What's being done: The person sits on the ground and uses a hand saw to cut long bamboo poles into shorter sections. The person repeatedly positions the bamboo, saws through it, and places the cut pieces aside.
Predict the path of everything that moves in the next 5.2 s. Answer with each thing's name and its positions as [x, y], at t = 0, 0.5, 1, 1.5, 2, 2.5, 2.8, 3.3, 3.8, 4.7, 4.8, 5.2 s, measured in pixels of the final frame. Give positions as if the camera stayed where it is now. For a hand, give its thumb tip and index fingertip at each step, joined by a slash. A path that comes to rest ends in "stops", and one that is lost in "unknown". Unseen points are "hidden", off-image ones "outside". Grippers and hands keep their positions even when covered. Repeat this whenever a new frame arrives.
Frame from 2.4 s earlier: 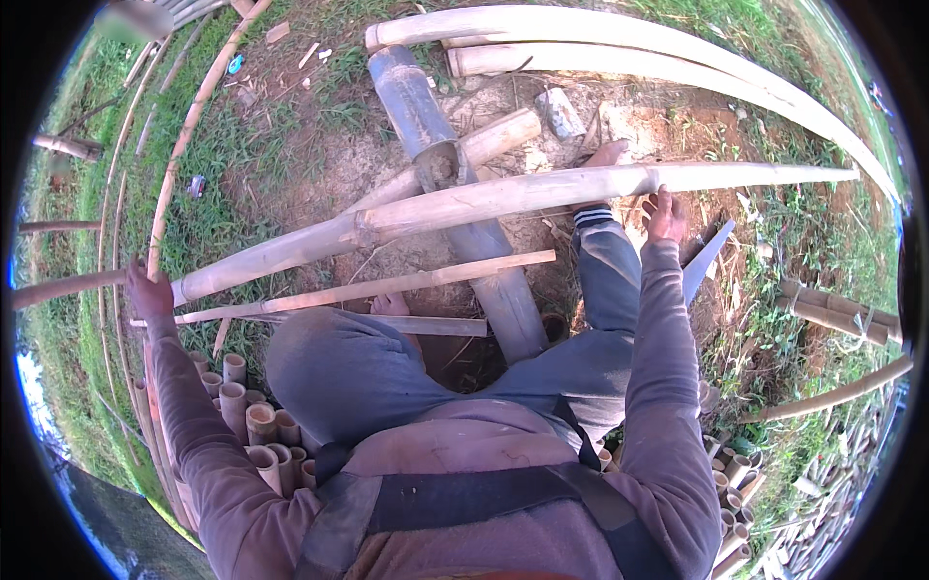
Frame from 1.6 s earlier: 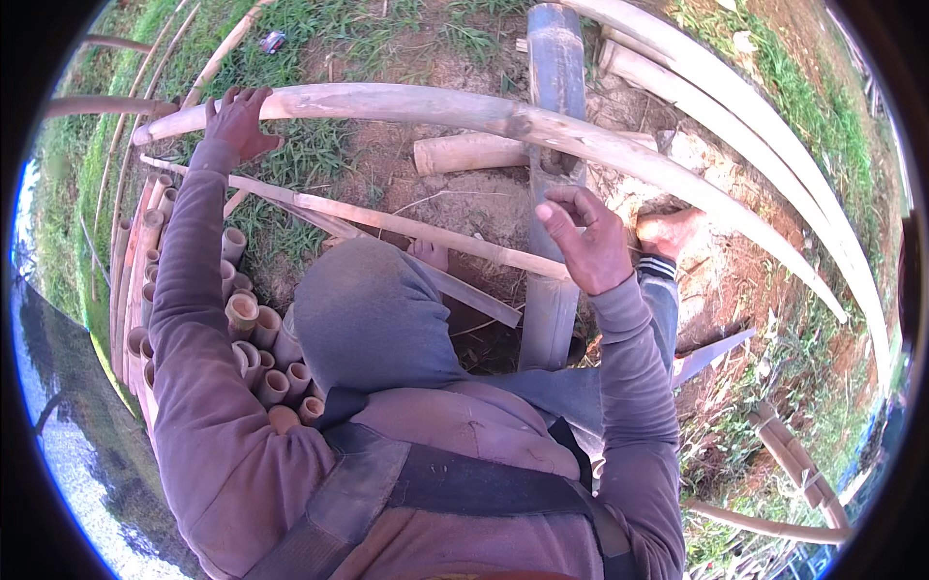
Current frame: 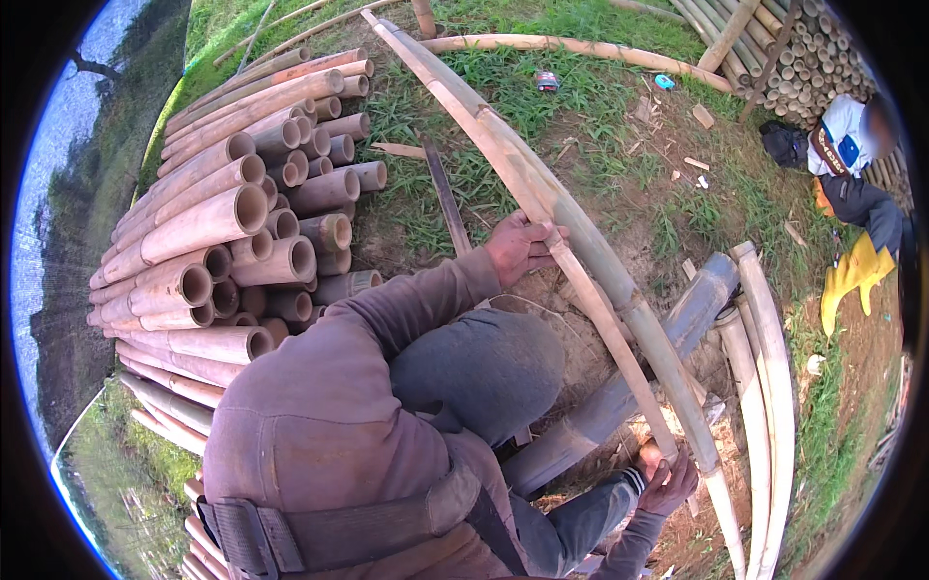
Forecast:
long bamboo pole: [569, 217] [569, 217] [569, 217] [598, 240] [593, 246] [553, 213] [526, 164] [525, 166] [548, 194] [565, 219] [569, 219] [580, 216]
thin bamboo measuring strip: [540, 217] [554, 233] [558, 237] [568, 242] [589, 266] [535, 212] [517, 167] [511, 170] [537, 197] [575, 229] [578, 230] [587, 231]
hand saw with orange handle: [600, 560] [600, 560] [600, 560] [600, 560] [600, 560] [600, 560] [600, 560] [600, 560] [600, 560] [598, 557] [595, 559] outside
left hand: [549, 223]/[551, 218] [579, 264]/[579, 253] [589, 276]/[588, 271] [616, 335]/[661, 313] [605, 308]/[643, 302] [527, 221]/[569, 207] [549, 228]/[584, 214] [543, 224]/[573, 219] [574, 265]/[599, 250] [578, 249]/[597, 242] [580, 249]/[600, 242] [591, 247]/[607, 243]
right hand: [665, 461]/[686, 446] [676, 477]/[692, 464] [685, 480]/[700, 468] [688, 464]/[705, 448] [689, 446]/[706, 434] [650, 364]/[672, 348] [657, 371]/[676, 356] [648, 371]/[668, 357] [654, 363]/[673, 348] [549, 535]/[550, 545] [553, 537]/[556, 548] outside

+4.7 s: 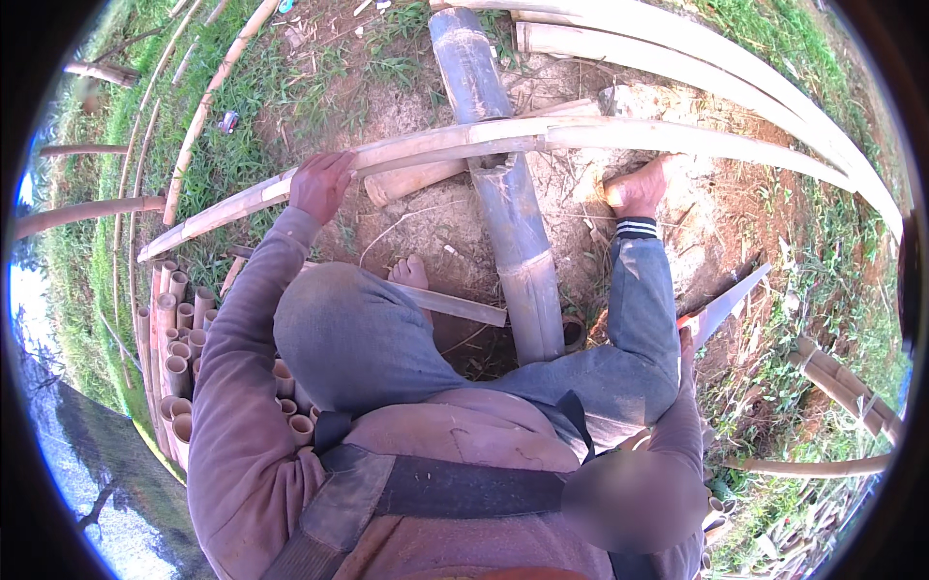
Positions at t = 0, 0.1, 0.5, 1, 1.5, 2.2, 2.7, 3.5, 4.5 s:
long bamboo pole: [348, 159] [351, 156] [353, 145] [354, 141] [353, 142] [352, 145] [353, 143] [325, 166] [348, 163]
thin bamboo measuring strip: [341, 164] [344, 161] [348, 158] [349, 161] [347, 165] [347, 167] [347, 168] [392, 244] [392, 244]
hand saw with orange handle: [714, 312] [714, 317] [765, 335] [609, 335] [596, 318] [591, 315] [594, 318] [600, 270] [575, 243]
left hand: [349, 174]/[352, 152] [351, 171]/[354, 149] [354, 160]/[360, 141] [350, 161]/[353, 147] [349, 160]/[352, 147] [347, 163]/[352, 147] [349, 161]/[352, 146] [428, 177]/[426, 148] [543, 131]/[527, 117]
right hand: [661, 337]/[674, 342] [666, 336]/[681, 339] [731, 395]/[734, 391] [601, 428]/[614, 416] [591, 406]/[603, 401] [586, 401]/[596, 401] [587, 398]/[596, 401] [596, 340]/[625, 315] [584, 330]/[607, 303]

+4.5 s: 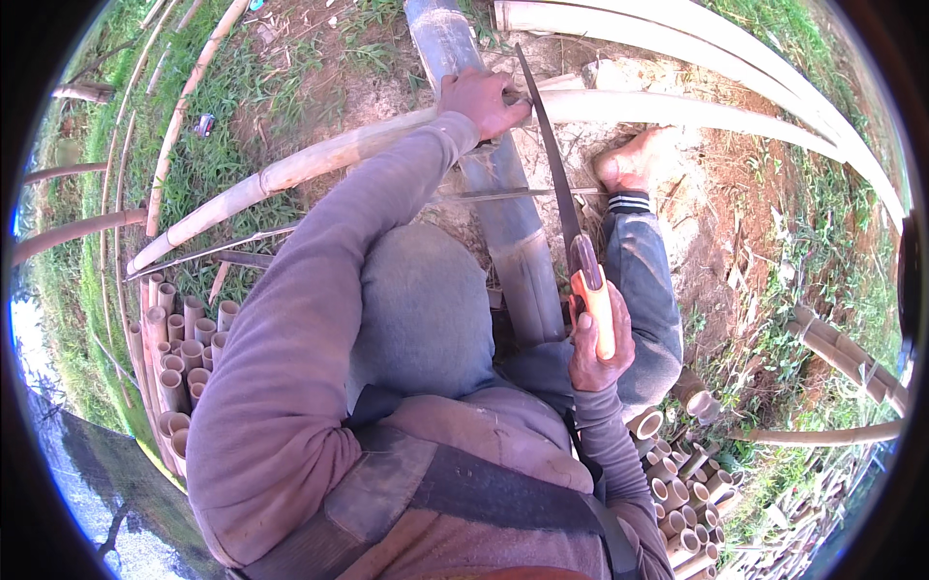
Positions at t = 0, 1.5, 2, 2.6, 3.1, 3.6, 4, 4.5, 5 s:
hand saw with orange handle: [569, 217] [553, 148] [556, 162] [552, 130] [547, 128] [546, 129] [554, 136] [555, 153] [555, 166]
left hand: [525, 107]/[508, 94] [427, 143]/[425, 107] stops
right hand: [584, 308]/[605, 279] [568, 228]/[592, 198] [575, 255]/[595, 231] [564, 210]/[585, 188] [555, 216]/[592, 187] [560, 215]/[589, 186] [572, 225]/[597, 200] [574, 250]/[600, 224] [573, 255]/[600, 228]

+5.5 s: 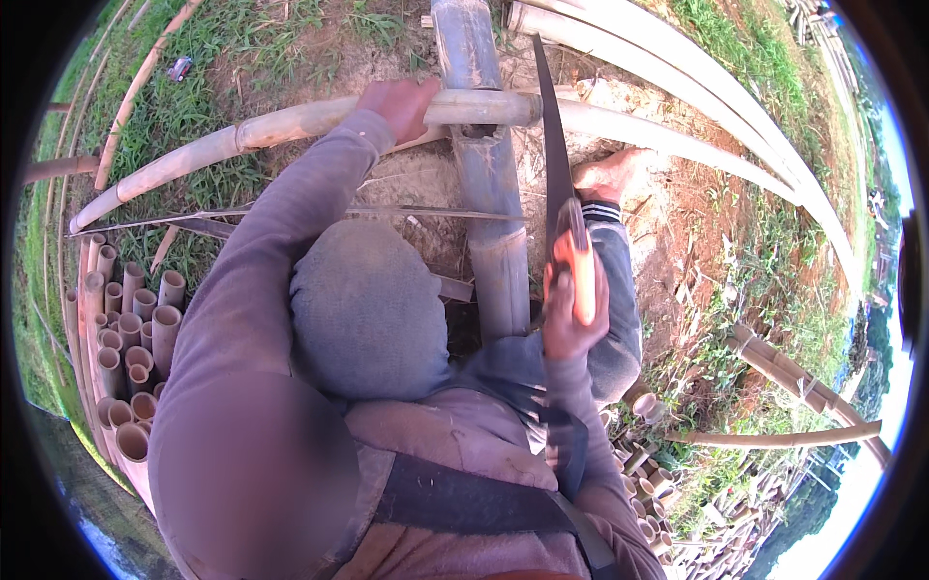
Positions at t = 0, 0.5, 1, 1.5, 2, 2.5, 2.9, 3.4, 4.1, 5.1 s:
hand saw with orange handle: [559, 186] [561, 211] [561, 226] [562, 237] [564, 243] [566, 246] [558, 171] [559, 171] [562, 225] [569, 237]
right hand: [567, 271]/[591, 246] [565, 288]/[592, 263] [565, 315]/[590, 288] [566, 324]/[590, 296] [571, 336]/[595, 308] [573, 338]/[597, 307] [569, 251]/[592, 228] [567, 248]/[574, 251] [567, 305]/[572, 303] [582, 331]/[589, 324]

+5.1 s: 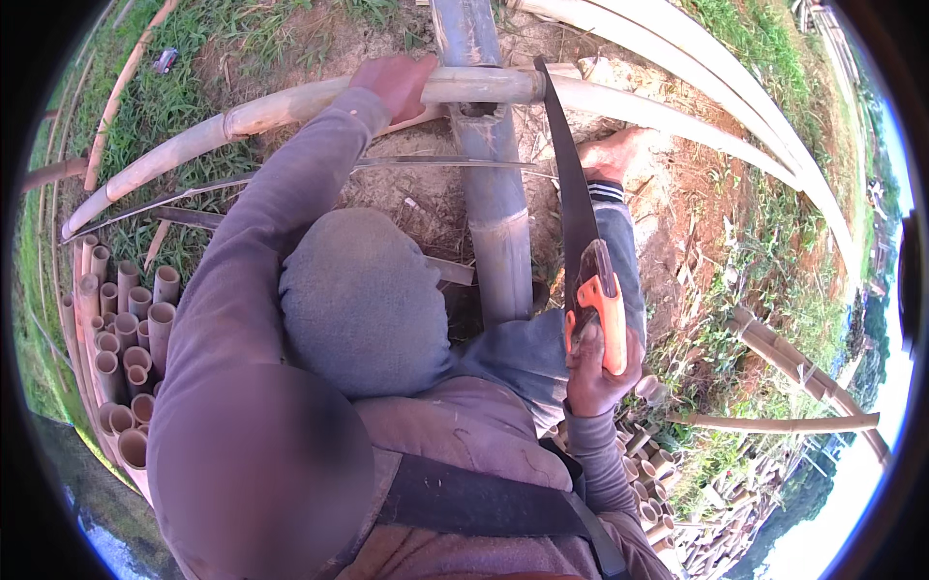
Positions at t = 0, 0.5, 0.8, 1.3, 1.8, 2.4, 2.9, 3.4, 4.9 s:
hand saw with orange handle: [578, 217] [577, 218] [560, 99] [557, 105] [552, 101] [553, 163] [554, 166] [555, 172] [541, 114]
right hand: [590, 315]/[597, 308] [584, 313]/[587, 313] [576, 155]/[575, 167] [570, 175]/[573, 189] [566, 164]/[575, 170] [562, 250]/[573, 249] [566, 245]/[570, 248] [566, 262]/[569, 261] [552, 171]/[555, 171]

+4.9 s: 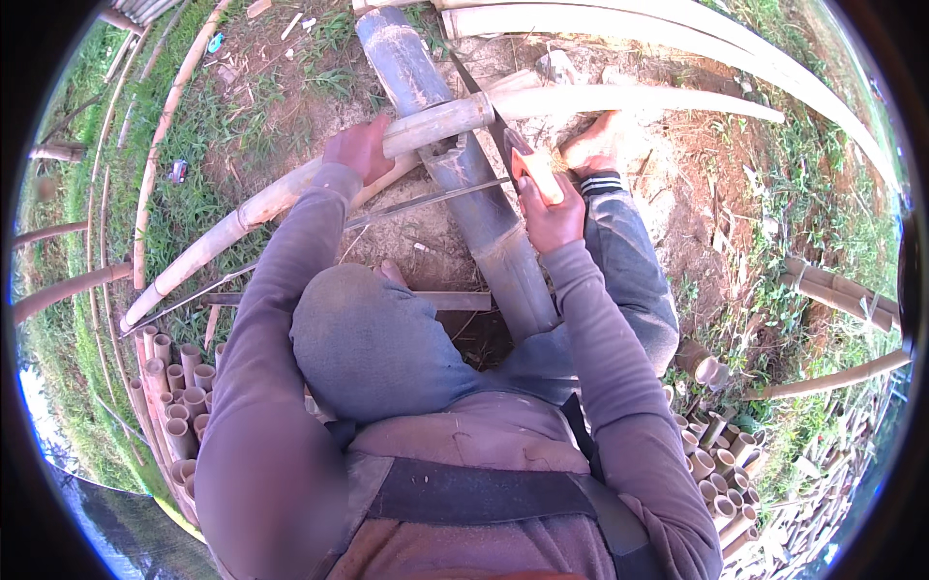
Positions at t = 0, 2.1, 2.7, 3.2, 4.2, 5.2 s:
long bamboo pole: [283, 193] outside [251, 545] hidden hidden hidden
hand saw with orange handle: [501, 133] [529, 206] [529, 206] [529, 206] [529, 206] [508, 185]
pale bamboo pole section: [639, 97] [639, 97] [639, 97] [639, 97] [639, 97] [453, 104]
left hand: [391, 156]/[383, 131] outside [244, 566]/[251, 570] [219, 560]/[228, 568] [444, 104]/[453, 65] [218, 216]/[221, 176]
right hand: [521, 184]/[526, 182] [149, 491]/[123, 456] [451, 128]/[450, 106] [583, 193]/[584, 188] [532, 219]/[532, 215] [512, 243]/[531, 228]

